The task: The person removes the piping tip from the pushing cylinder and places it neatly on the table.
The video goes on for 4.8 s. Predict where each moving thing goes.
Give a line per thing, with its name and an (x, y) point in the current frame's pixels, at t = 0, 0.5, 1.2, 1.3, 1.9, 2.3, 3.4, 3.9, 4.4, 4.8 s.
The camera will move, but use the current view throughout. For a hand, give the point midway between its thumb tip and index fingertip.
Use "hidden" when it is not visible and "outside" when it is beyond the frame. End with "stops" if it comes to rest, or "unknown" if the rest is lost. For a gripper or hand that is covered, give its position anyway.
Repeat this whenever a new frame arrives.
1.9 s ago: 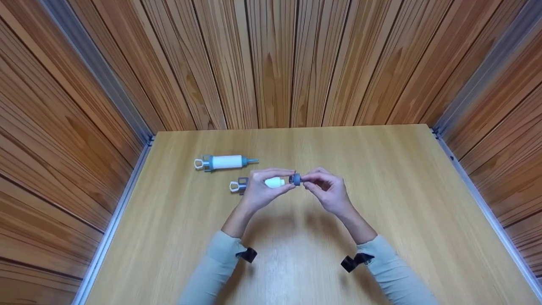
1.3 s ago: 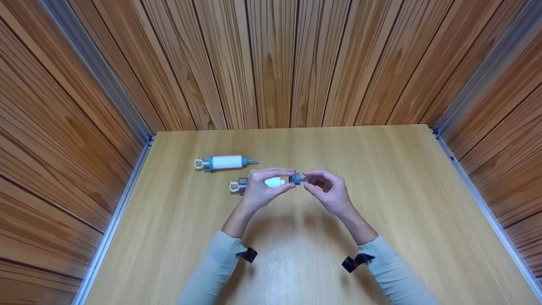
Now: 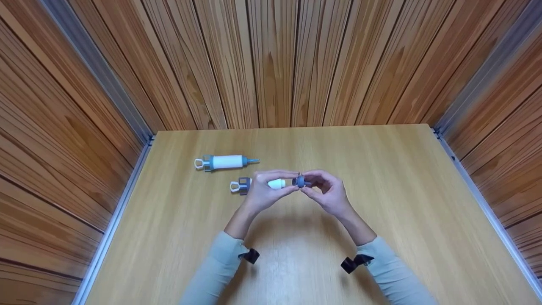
gray threaded collar ring: (301, 181) (304, 180) (305, 179) (306, 179) (318, 177) (321, 177) (342, 163) (345, 163) (351, 164) (355, 167)
gray piping tip: (296, 181) (298, 182) (297, 182) (297, 182) (297, 181) (299, 179) (308, 163) (311, 161) (317, 162) (321, 167)
left hand: (302, 181) (299, 182) (297, 182) (297, 182) (295, 182) (296, 179) (306, 164) (309, 162) (315, 164) (320, 168)
right hand: (307, 184) (309, 182) (311, 182) (312, 182) (324, 180) (327, 179) (348, 166) (352, 165) (358, 166) (361, 169)

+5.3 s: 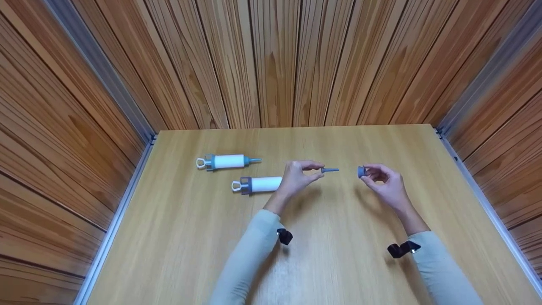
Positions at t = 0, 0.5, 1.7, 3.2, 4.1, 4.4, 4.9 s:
gray threaded collar ring: (361, 172) (363, 176) (365, 185) stops
gray piping tip: (329, 170) (331, 175) (328, 184) stops
left hand: (328, 171) (329, 176) (327, 185) (324, 185) (322, 174) (316, 168) (300, 163)
right hand: (367, 173) (370, 178) (372, 186) (371, 186) (371, 175) (365, 172) (352, 169)

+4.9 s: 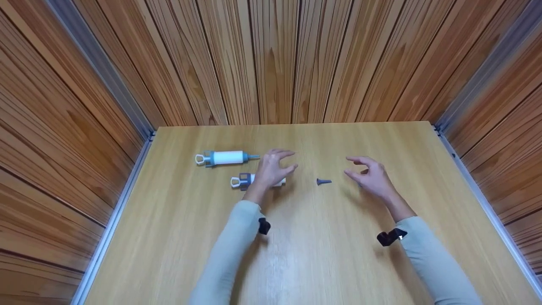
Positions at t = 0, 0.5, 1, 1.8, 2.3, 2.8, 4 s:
left hand: (299, 159) (281, 156) (266, 155) (240, 156) (235, 160) (232, 163) (222, 163)
right hand: (351, 165) (334, 168) (322, 174) (326, 169) (330, 169) (337, 169) (347, 164)

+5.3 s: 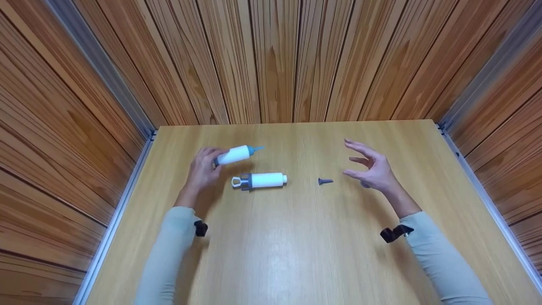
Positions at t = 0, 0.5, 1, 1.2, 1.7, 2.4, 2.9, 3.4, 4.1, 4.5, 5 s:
white piping syringe with blue ends: (234, 155) (241, 158) (256, 163) (263, 167) (278, 171) (290, 176) (292, 177) (295, 178) (295, 181) stops
left hand: (230, 158) (237, 161) (251, 166) (258, 170) (273, 174) (285, 179) (287, 181) (289, 184) stops
right hand: (351, 159) (348, 162) (341, 165) (339, 169) (328, 175) (320, 177) (320, 181) stops

